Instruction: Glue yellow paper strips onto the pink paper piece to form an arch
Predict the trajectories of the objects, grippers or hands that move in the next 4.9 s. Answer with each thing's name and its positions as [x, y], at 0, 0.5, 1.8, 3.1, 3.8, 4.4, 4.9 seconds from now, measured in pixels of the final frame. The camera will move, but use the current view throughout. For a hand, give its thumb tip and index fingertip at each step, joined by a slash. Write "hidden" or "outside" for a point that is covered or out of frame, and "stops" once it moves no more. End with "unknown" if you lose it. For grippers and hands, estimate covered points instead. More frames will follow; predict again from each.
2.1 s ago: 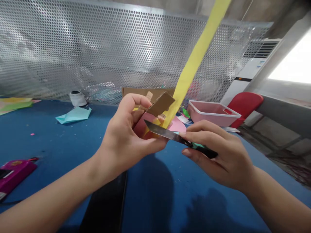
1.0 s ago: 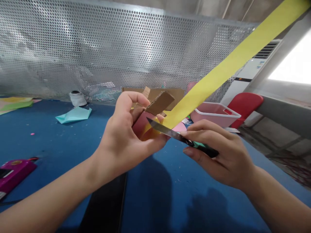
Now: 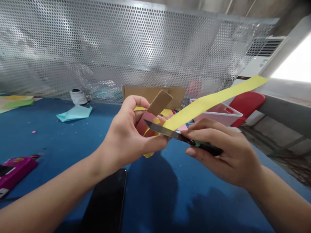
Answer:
pink and yellow paper arch: [150, 125] [152, 127] [154, 131] [148, 128] [146, 124] [162, 138] [165, 141]
long yellow paper strip: [216, 98] [234, 75] [238, 102] [203, 72] [168, 55] [229, 119] [225, 127]
green and black utility knife: [187, 140] [186, 139] [186, 144] [196, 132] [193, 160] stops
left hand: [174, 143]/[150, 112] [175, 143]/[155, 114] [165, 128]/[166, 131] [151, 103]/[144, 105] [155, 113]/[129, 91] [179, 152]/[172, 123] [177, 154]/[169, 133]
right hand: [186, 150]/[183, 142] [186, 150]/[182, 141] [176, 155]/[177, 143] [193, 142]/[187, 133] [188, 132]/[189, 135] [185, 141]/[176, 144] [181, 143]/[176, 146]

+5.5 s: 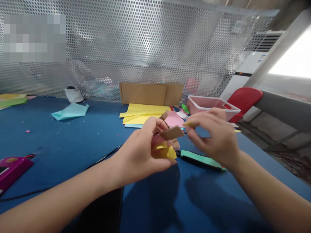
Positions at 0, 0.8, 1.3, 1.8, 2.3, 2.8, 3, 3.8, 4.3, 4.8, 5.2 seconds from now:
pink and yellow paper arch: [163, 145] [134, 111] [133, 115] [135, 118] [145, 114] [165, 119] [174, 121] [178, 136] [171, 125] [161, 110] [152, 126]
long yellow paper strip: [190, 124] [169, 94] [193, 80] [195, 94] [197, 105] stops
left hand: [176, 158]/[168, 134] [129, 88]/[121, 87] [121, 90]/[120, 94] [127, 94]/[121, 102] [121, 92]/[131, 96] [134, 101]/[142, 109] [139, 106]/[147, 119] [144, 150]/[141, 123] [142, 143]/[137, 121] [162, 119]/[168, 122] [155, 129]/[163, 130]
right hand: [188, 126]/[186, 130] [176, 95]/[167, 95] [199, 64]/[194, 63] [187, 102]/[188, 100] [165, 152]/[169, 103] [178, 138]/[196, 109] [187, 139]/[204, 108] [191, 154]/[208, 125] [188, 142]/[195, 115] [173, 128]/[178, 107] [168, 147]/[170, 119]

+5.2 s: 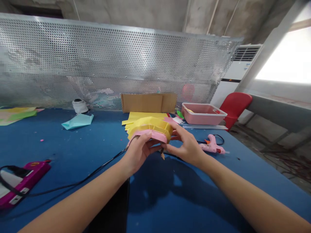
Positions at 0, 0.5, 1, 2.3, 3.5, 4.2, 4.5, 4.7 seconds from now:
pink and yellow paper arch: [151, 129] [150, 131] [152, 132] [136, 137] [110, 120] [112, 121] [113, 119] [113, 118]
green and black utility knife: [183, 154] [183, 154] [183, 154] [183, 154] [185, 132] [180, 114] [183, 124] [182, 128]
left hand: [153, 131]/[159, 131] [135, 125]/[146, 126] [158, 144]/[158, 138] [160, 154]/[158, 146] [126, 129]/[123, 128] [125, 133]/[123, 132] [126, 131]/[123, 130] [127, 131]/[121, 132]
right hand: [164, 145]/[164, 124] [168, 139]/[166, 140] [169, 142]/[169, 145] [164, 146]/[157, 137] [183, 124]/[179, 133] [182, 119]/[178, 116] [189, 127]/[182, 124] [189, 130]/[181, 125]

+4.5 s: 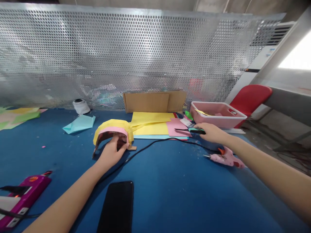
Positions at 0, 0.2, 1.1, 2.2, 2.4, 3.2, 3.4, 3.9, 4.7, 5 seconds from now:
pink and yellow paper arch: [114, 131] [113, 130] [122, 134] [158, 126] [145, 122] [117, 132] [123, 134] [110, 130] stops
green and black utility knife: [193, 131] [193, 136] [203, 135] stops
pink hot glue gun: [226, 159] [226, 159] [226, 159] [226, 159] [226, 159] [226, 159] [226, 159] [226, 162] [236, 130] [232, 149]
left hand: [128, 143]/[126, 140] [130, 144]/[123, 144] [103, 138]/[119, 128] [140, 125]/[148, 109] [134, 133]/[113, 106] [109, 137]/[115, 120] [111, 141]/[122, 127] [131, 154]/[141, 154] [141, 158]/[142, 148] [138, 154]/[135, 145]
right hand: [201, 136]/[192, 130] [201, 139]/[191, 132] [210, 140]/[201, 136] [154, 144]/[158, 115] [150, 133]/[155, 116] [119, 151]/[124, 121] [137, 147]/[137, 127] [230, 161]/[218, 155] [229, 146]/[218, 134] [231, 153]/[224, 146]

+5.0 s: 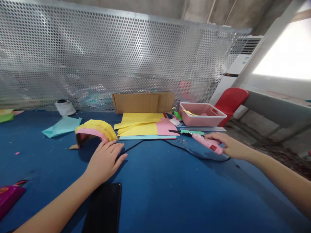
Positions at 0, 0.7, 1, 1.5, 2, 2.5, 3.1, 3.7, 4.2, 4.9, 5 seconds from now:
green and black utility knife: [189, 132] [189, 132] [189, 132] [176, 131] [190, 131] [196, 133] stops
pink hot glue gun: [209, 144] [201, 140] stops
stack of colored paper sheets: [145, 126] [145, 126] [145, 126] [145, 126] [145, 126] [145, 126] [145, 120] stops
left hand: [126, 155]/[124, 146] [123, 157]/[124, 160] [129, 149]/[130, 152] [139, 137]/[142, 138] [138, 139]/[140, 139] [138, 141]/[140, 138] [137, 138]/[139, 131] [136, 131]/[136, 134] [140, 136]/[140, 135] [142, 131]/[142, 134] [141, 129]/[142, 131]
right hand: [212, 148]/[206, 142] [223, 143]/[211, 136] [174, 127]/[169, 125] [176, 132]/[177, 129] [191, 132]/[192, 128] [165, 132]/[165, 128] [154, 136]/[150, 129] [154, 135]/[151, 132] [155, 137]/[150, 132] [157, 128]/[150, 126] [156, 133]/[150, 125]

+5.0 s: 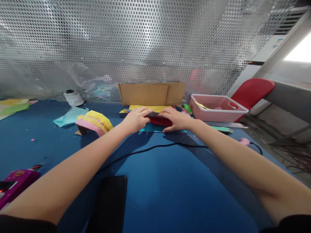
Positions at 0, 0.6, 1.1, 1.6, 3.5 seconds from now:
stack of colored paper sheets: [153, 112] [156, 112] [156, 111] [158, 109] [158, 108]
left hand: [148, 122]/[149, 124] [140, 115]/[144, 118] [150, 121]/[146, 119] [144, 117]/[145, 112] [146, 113]/[147, 110]
right hand: [164, 127]/[157, 118] [158, 133]/[157, 129] [160, 124]/[160, 119] [158, 130]/[154, 124] [156, 119]/[156, 113]

